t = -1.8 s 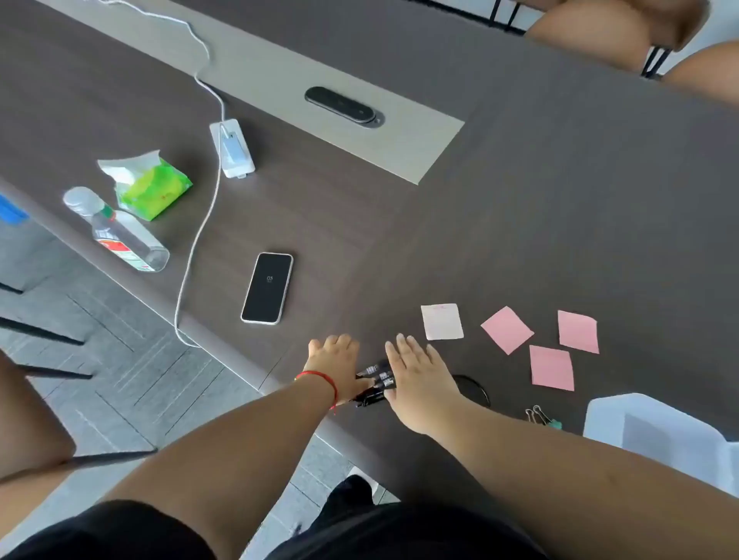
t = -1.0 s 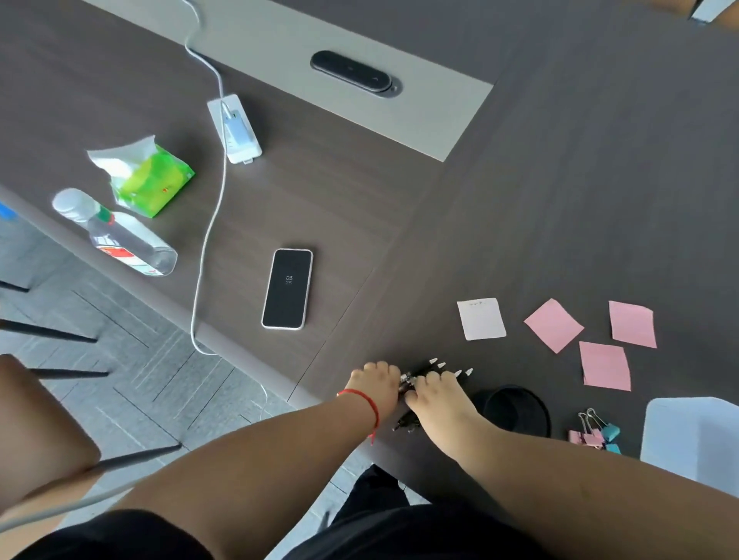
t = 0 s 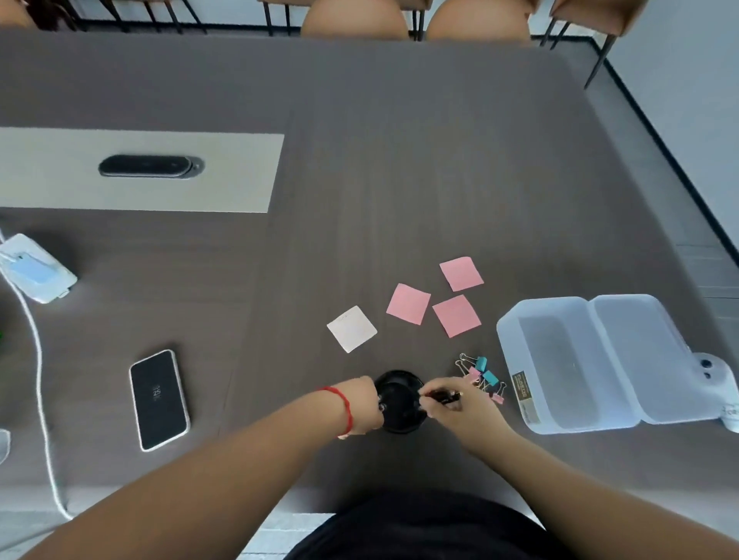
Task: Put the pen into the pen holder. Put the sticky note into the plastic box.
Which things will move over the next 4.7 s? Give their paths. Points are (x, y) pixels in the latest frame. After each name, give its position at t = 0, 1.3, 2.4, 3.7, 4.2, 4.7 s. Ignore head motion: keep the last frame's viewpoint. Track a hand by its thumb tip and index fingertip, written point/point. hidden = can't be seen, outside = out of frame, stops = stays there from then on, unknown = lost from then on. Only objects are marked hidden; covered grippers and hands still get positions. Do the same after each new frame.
bunch of black pens: (390, 401) (387, 415) stops
black pen: (436, 398) (422, 410) (422, 410) hidden hidden hidden
white sticky note: (352, 329) (356, 322) (399, 294) (427, 268) hidden hidden
pink sticky note: (408, 304) (408, 304) (407, 313) (444, 291) (548, 330) (537, 335)
pink sticky note: (456, 315) (456, 315) (449, 300) (446, 291) (550, 331) (537, 336)
pink sticky note: (461, 274) (461, 274) (461, 274) (449, 290) (551, 330) (537, 336)
left hand: (369, 415)/(368, 423) (368, 333)/(328, 332) (396, 306)/(405, 301) (425, 276)/(437, 274) (528, 325)/(538, 323) (567, 319)/(555, 321)
right hand: (423, 402)/(420, 400) (428, 319)/(431, 328) (429, 292)/(437, 293) (455, 280)/(455, 274) (570, 329)/(560, 322) (554, 334)/(549, 331)

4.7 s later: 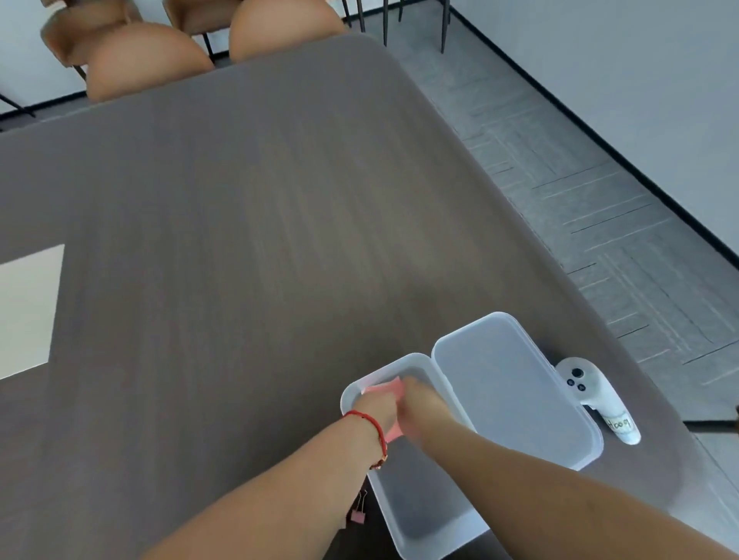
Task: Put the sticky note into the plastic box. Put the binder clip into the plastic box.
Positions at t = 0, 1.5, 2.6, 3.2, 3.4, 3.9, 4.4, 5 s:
bunch of teal and pink binder clips: hidden hidden (319, 491) (305, 489) (303, 488) (308, 473) (419, 468) (419, 471)
left hand: (402, 388)/(397, 390) (318, 532)/(336, 468) (295, 507)/(314, 479) (292, 497)/(304, 475) (291, 498)/(299, 480) (301, 490)/(299, 472) (420, 492)/(417, 467) (421, 457)/(419, 430)
right hand: (403, 402)/(403, 393) (337, 527)/(336, 474) (336, 518)/(337, 495) (343, 531)/(338, 491) (335, 531)/(333, 495) (434, 469)/(426, 455) (468, 488)/(457, 474) (446, 484)/(437, 463)

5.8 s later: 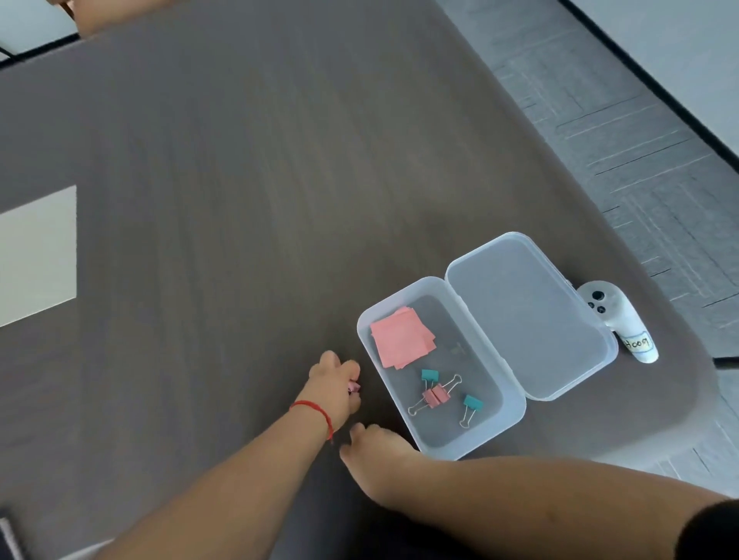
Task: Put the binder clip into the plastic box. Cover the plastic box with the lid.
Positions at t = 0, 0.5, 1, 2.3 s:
pink binder clip: (414, 419) (453, 390) (486, 374) (486, 374)
pair of pink binder clips: (352, 387) (337, 388) (455, 374) (463, 376)
left hand: (352, 391)/(353, 380) (341, 385)/(341, 385) (457, 390)/(455, 376) (398, 367)/(400, 384)
right hand: (365, 461)/(354, 443) (455, 396)/(442, 375) (521, 376)/(510, 362) (520, 266)/(541, 239)

